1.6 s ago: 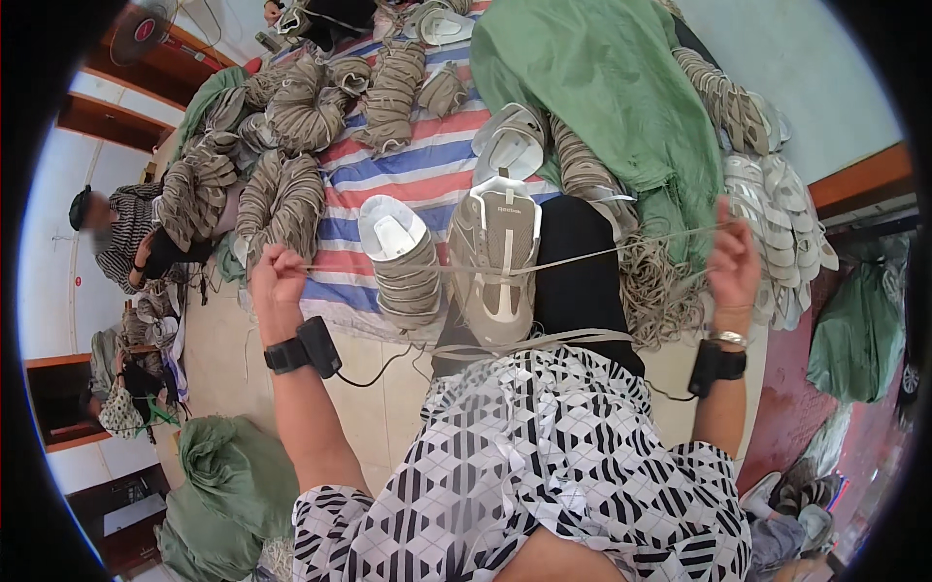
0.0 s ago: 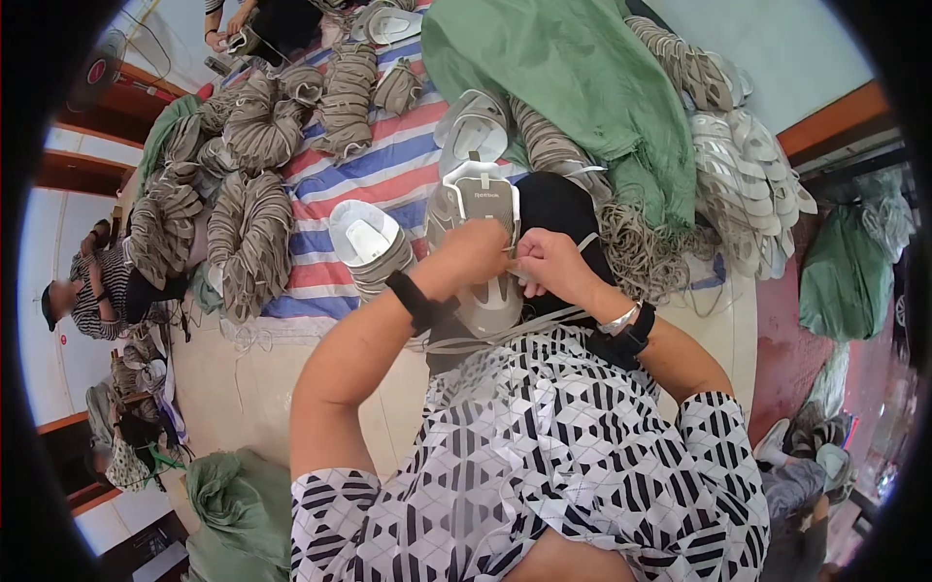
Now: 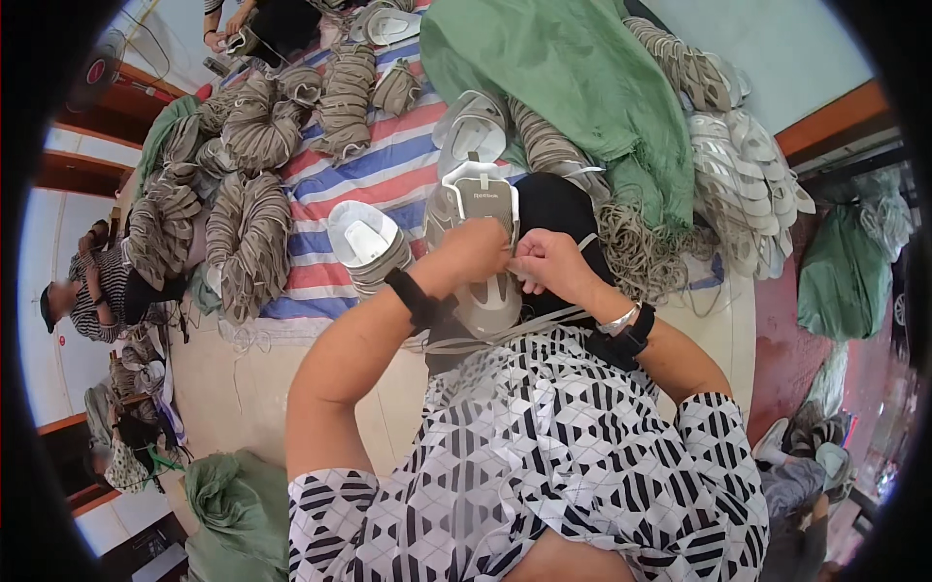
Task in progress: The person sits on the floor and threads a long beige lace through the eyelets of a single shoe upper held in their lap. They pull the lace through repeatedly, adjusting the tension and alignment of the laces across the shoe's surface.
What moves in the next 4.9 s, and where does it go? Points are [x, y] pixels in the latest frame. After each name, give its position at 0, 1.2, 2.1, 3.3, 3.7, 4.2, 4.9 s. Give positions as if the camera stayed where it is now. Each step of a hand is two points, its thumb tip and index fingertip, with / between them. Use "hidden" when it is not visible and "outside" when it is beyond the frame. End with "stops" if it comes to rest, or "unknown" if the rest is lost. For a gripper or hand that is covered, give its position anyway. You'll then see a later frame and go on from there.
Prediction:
long beige shoelace: [513, 263] [506, 268] [482, 271] [492, 273] [541, 249] [504, 257] [507, 260]
left hand: [504, 254]/[494, 259] [507, 263]/[503, 254] [487, 248]/[478, 254] [458, 211]/[453, 216] [446, 239]/[449, 226] [445, 251]/[447, 236] [466, 264]/[468, 275]
right hand: [523, 262]/[519, 255] [510, 257]/[513, 245] [506, 265]/[502, 253] [476, 228]/[469, 222] [745, 177]/[745, 182] [545, 301]/[552, 297] [553, 273]/[548, 273]

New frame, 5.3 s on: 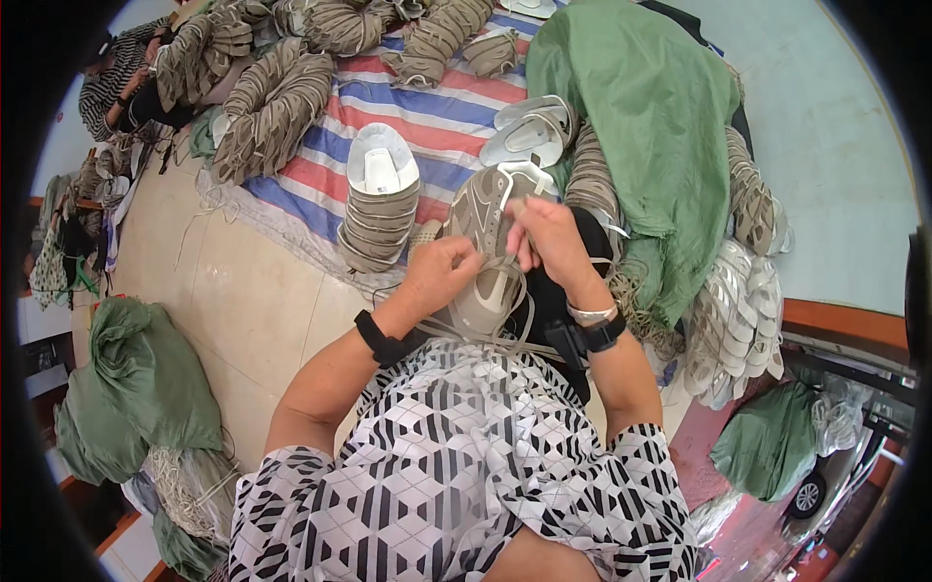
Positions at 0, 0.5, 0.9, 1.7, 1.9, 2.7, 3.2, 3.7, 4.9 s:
beige and white shoe upper: [489, 244] [500, 242] [499, 241] [498, 243] [495, 246] [499, 262] [497, 249] [487, 258] [496, 246]
long beige shoelace: [507, 266] [500, 256] [569, 270] [509, 294] [514, 269] [534, 234] [542, 237] [599, 252] [514, 260]
left hand: [477, 259]/[466, 263] [476, 261]/[468, 260] [473, 257]/[474, 237] [472, 263]/[477, 247] [478, 263]/[480, 246] [546, 185]/[548, 189] [480, 263]/[511, 224] [588, 225]/[603, 217] [476, 257]/[482, 258]
right hand: [510, 215]/[499, 227] [500, 249]/[498, 269] [488, 270]/[490, 269] [487, 254]/[489, 256] [559, 165]/[565, 156] [557, 168]/[528, 162] [712, 141]/[708, 138] unknown

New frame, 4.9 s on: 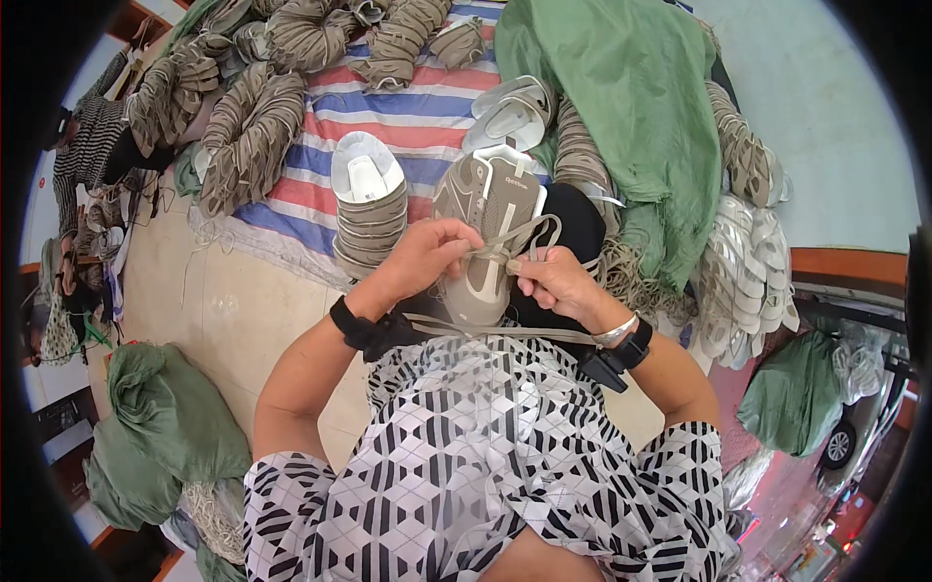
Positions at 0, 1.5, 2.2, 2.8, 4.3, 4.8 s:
beige and white shoe upper: [486, 236] [489, 236] [494, 236] [489, 235] [481, 273] [490, 234]
long beige shoelace: [507, 247] [510, 257] [533, 230] [509, 216] [509, 283] [521, 230]
left hand: [468, 250]/[474, 250] [490, 255]/[491, 246] [492, 268]/[498, 260] [479, 267]/[479, 234] [502, 254]/[518, 234] [329, 166]/[340, 166]
right hand: [514, 260]/[517, 273] [513, 284]/[512, 278] [575, 195]/[581, 215] [585, 75]/[578, 100] [538, 233]/[577, 224] [694, 218]/[681, 230]

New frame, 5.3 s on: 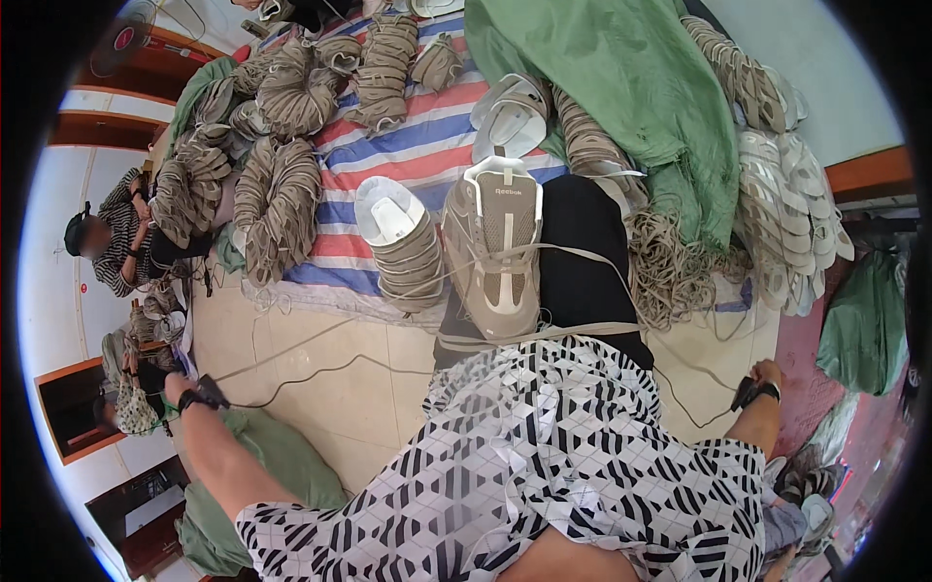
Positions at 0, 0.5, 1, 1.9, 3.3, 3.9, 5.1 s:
left hand: [185, 374]/[182, 374] [452, 208]/[453, 207] [436, 270]/[445, 262] [471, 257]/[472, 270] [471, 256]/[465, 248] [531, 238]/[525, 232] [183, 271]/[179, 269]
right hand: [753, 362]/[751, 367] [552, 223]/[557, 220] [547, 255]/[547, 255] [541, 260]/[542, 253] [540, 259]/[535, 248] [546, 259]/[546, 253] [796, 232]/[800, 213]

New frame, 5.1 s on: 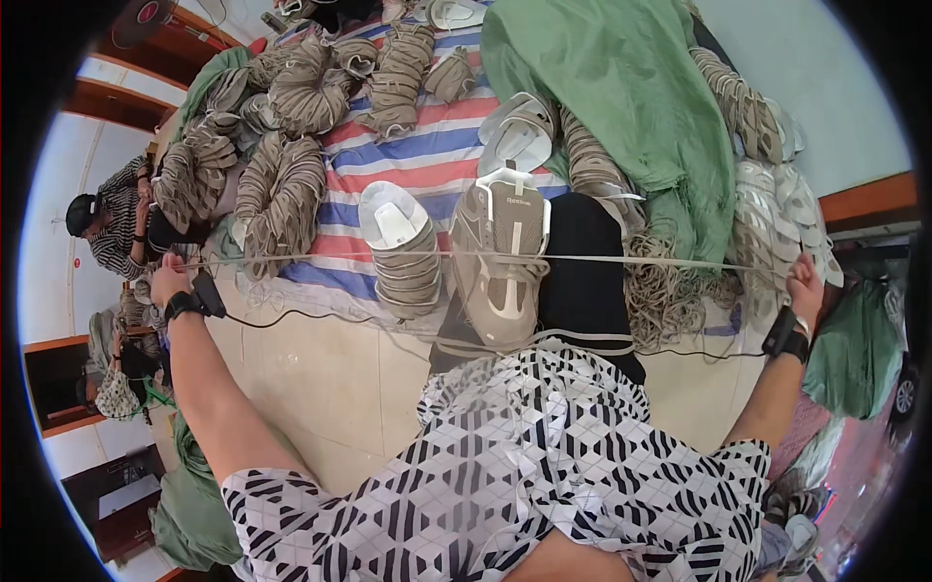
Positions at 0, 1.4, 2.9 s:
left hand: [182, 254]/[178, 252] [476, 247]/[471, 238] [355, 173]/[357, 161]
right hand: [787, 258]/[792, 240] [553, 235]/[553, 246] [527, 254]/[530, 254]

